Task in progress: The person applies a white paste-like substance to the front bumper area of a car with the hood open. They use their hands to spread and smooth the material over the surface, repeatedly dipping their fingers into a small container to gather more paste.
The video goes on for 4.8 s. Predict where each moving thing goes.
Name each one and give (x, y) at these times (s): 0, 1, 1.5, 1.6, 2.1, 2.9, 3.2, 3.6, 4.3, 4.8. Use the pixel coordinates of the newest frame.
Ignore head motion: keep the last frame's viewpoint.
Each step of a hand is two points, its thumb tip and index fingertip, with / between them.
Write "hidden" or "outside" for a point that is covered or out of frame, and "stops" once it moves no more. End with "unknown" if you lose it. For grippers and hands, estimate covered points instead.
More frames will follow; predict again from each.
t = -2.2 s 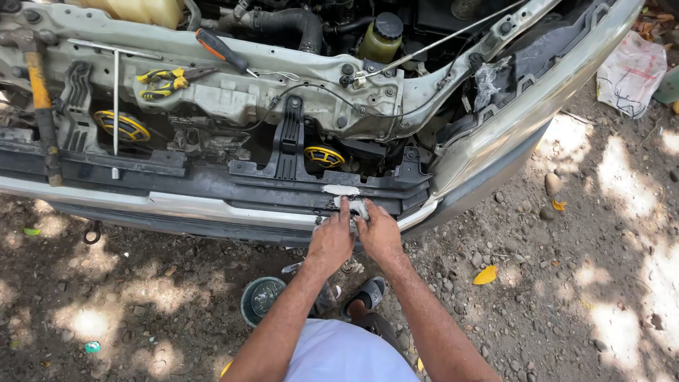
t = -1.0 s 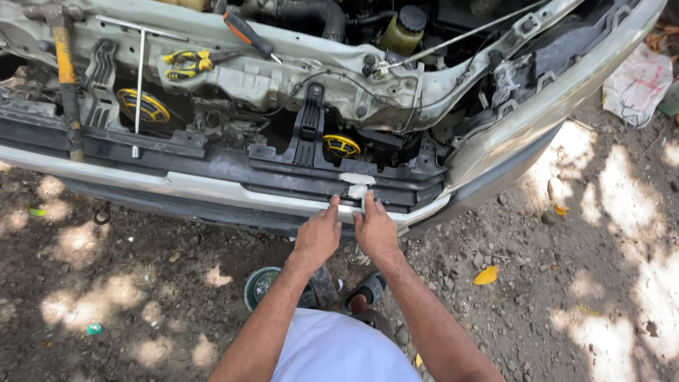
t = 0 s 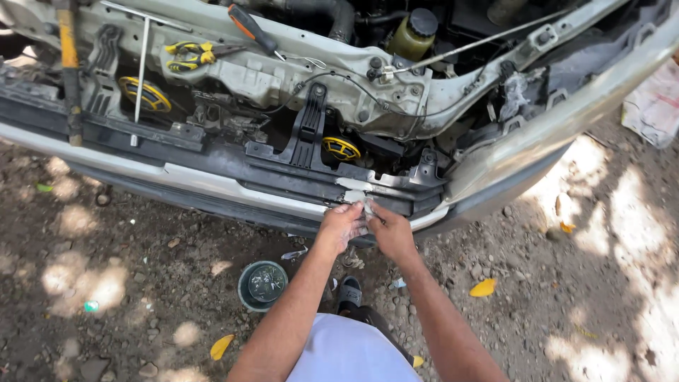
white putty lump: (360, 206) (364, 219) (365, 214) (360, 210) (347, 206) (323, 203) (321, 196) (327, 199) (321, 194) (306, 212)
left hand: (359, 202)/(363, 209) (361, 209)/(364, 213) (367, 204)/(369, 211) (365, 206)/(368, 214) (350, 211)/(349, 220) (324, 203)/(325, 202) (322, 201)/(322, 188) (327, 203)/(328, 190) (317, 198)/(318, 187) (307, 214)/(308, 207)
right hand: (371, 220)/(371, 201) (378, 238)/(374, 200) (377, 239)/(379, 195) (371, 244)/(379, 195) (354, 245)/(367, 202) (326, 226)/(348, 191) (329, 227)/(341, 191) (330, 231)/(340, 191) (323, 222)/(346, 191) (311, 235)/(334, 210)

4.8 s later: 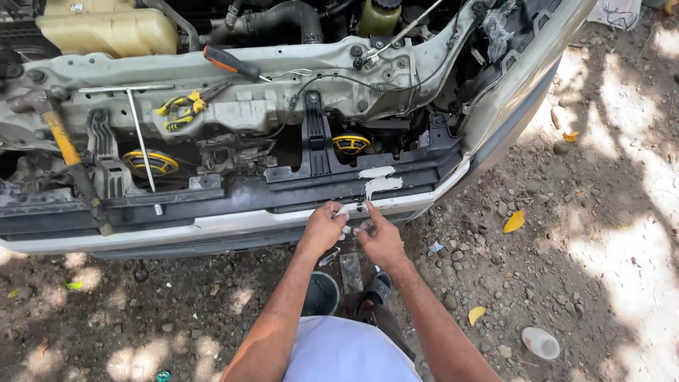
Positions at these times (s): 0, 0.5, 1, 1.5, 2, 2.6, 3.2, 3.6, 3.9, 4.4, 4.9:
white putty lump: (343, 214) (335, 211) (315, 219) (317, 222) (321, 223) (322, 231) (326, 232) (329, 229) (328, 228) (337, 229) (358, 229)
left hand: (345, 216)/(341, 208) (334, 215)/(333, 208) (317, 223)/(319, 216) (322, 220)/(325, 215) (324, 225)/(325, 219) (322, 233)/(322, 226) (326, 234)/(328, 228) (329, 232)/(332, 226) (327, 230)/(330, 223) (336, 230)/(339, 223) (356, 227)/(351, 234)
right hand: (358, 234)/(368, 202) (341, 226)/(357, 197) (336, 225)/(365, 195) (353, 230)/(368, 195) (352, 246)/(361, 205) (346, 232)/(359, 198) (350, 231)/(351, 199) (355, 233)/(357, 200) (363, 236)/(362, 203) (343, 260)/(349, 215) (356, 238)/(357, 224)

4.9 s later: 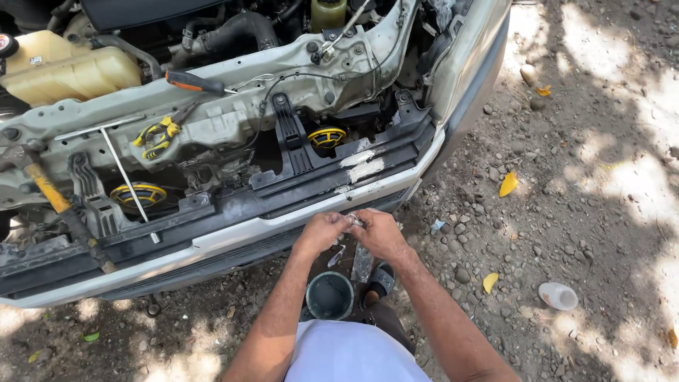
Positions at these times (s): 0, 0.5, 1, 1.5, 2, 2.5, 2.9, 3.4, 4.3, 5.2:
white putty lump: (352, 220) (368, 186) (367, 170) (366, 168) (369, 169) stops
left hand: (350, 219)/(348, 228) (362, 191)/(361, 190) (364, 198)/(347, 171) (349, 204)/(339, 168) (369, 190)/(362, 186) (360, 181)/(367, 184) (352, 180)/(360, 184) (334, 201)/(343, 202) (323, 207)/(333, 209) (312, 217)/(319, 219)
right hand: (351, 229)/(351, 215) (372, 189)/(369, 186) (371, 178)/(377, 156) (377, 183)/(389, 156) (383, 177)/(389, 172) (378, 175)/(374, 174) (385, 171)/(379, 177) (372, 182)/(375, 186) (363, 199)/(364, 191) (378, 204)/(372, 167)

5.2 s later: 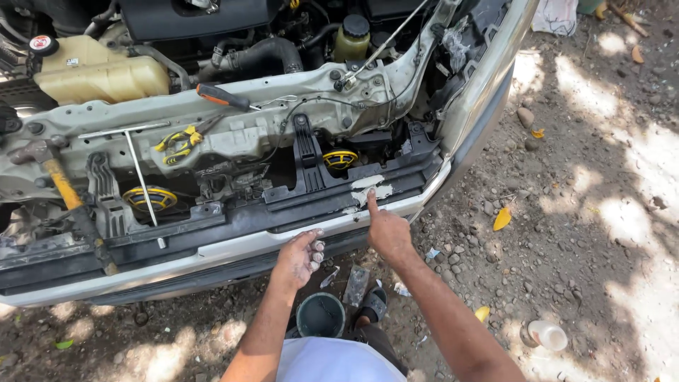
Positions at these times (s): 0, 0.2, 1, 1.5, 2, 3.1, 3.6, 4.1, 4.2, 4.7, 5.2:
white putty lump: (370, 194) (368, 196) (369, 194) (368, 194) (369, 193) (381, 203) stops
left hand: (313, 233)/(319, 235) (315, 233)/(322, 235) (350, 225)/(348, 211) (361, 232)/(355, 199) (369, 223)/(360, 194) (239, 366)/(239, 364) unknown
right hand: (377, 225)/(375, 190) (370, 224)/(372, 194) (367, 230)/(367, 193) (373, 230)/(378, 192) (382, 227)/(390, 188) (322, 345)/(334, 342) (321, 335)/(323, 329) (307, 341)/(310, 343) (307, 328)/(311, 332) (357, 302)/(366, 292) (362, 246)/(372, 226)

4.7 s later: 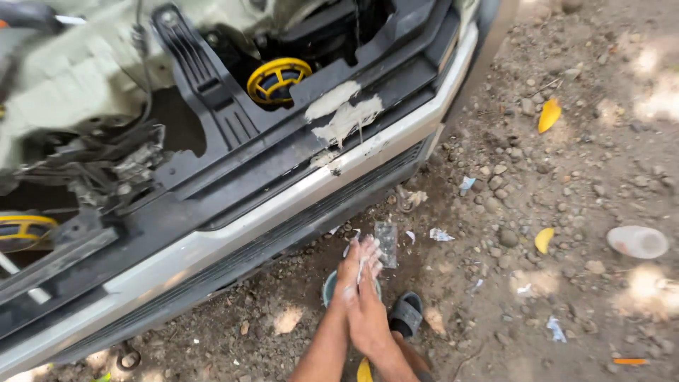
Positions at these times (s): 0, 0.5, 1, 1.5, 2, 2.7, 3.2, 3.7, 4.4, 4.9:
left hand: (355, 246)/(374, 252) (311, 223)/(316, 214) (283, 227)/(297, 219) (282, 244)/(298, 239) (280, 242)/(296, 236) (281, 242)/(296, 237) (274, 237)/(291, 232) (276, 239)/(292, 232) stops
right hand: (357, 281)/(370, 262) (330, 208)/(341, 172) (318, 230)/(352, 189) (332, 226)/(352, 188) (358, 206)/(374, 189) (335, 216)/(355, 187) (334, 223)/(344, 179) (335, 223)/(336, 177) (348, 219)/(335, 173) (340, 213)/(334, 170)

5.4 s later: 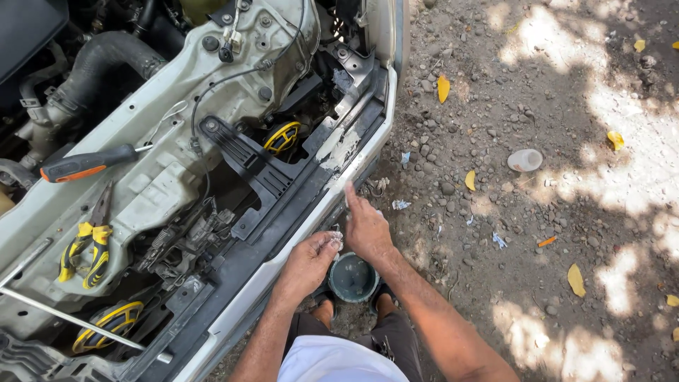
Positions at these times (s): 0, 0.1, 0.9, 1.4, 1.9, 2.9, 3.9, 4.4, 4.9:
left hand: (336, 243)/(335, 237) (335, 242)/(336, 237) (310, 233)/(317, 226) (307, 229)/(312, 222) (317, 232)/(322, 226) (319, 231)/(323, 226) (316, 236)/(320, 230) (316, 235)/(320, 229) (328, 233)/(322, 221)
right hand: (351, 219)/(349, 183) (347, 224)/(359, 184) (323, 225)/(351, 192) (343, 199)/(352, 206) (339, 198)/(349, 210) (343, 188)/(350, 199) (344, 190)/(341, 201) (332, 205)/(337, 210) (344, 194)/(351, 219)

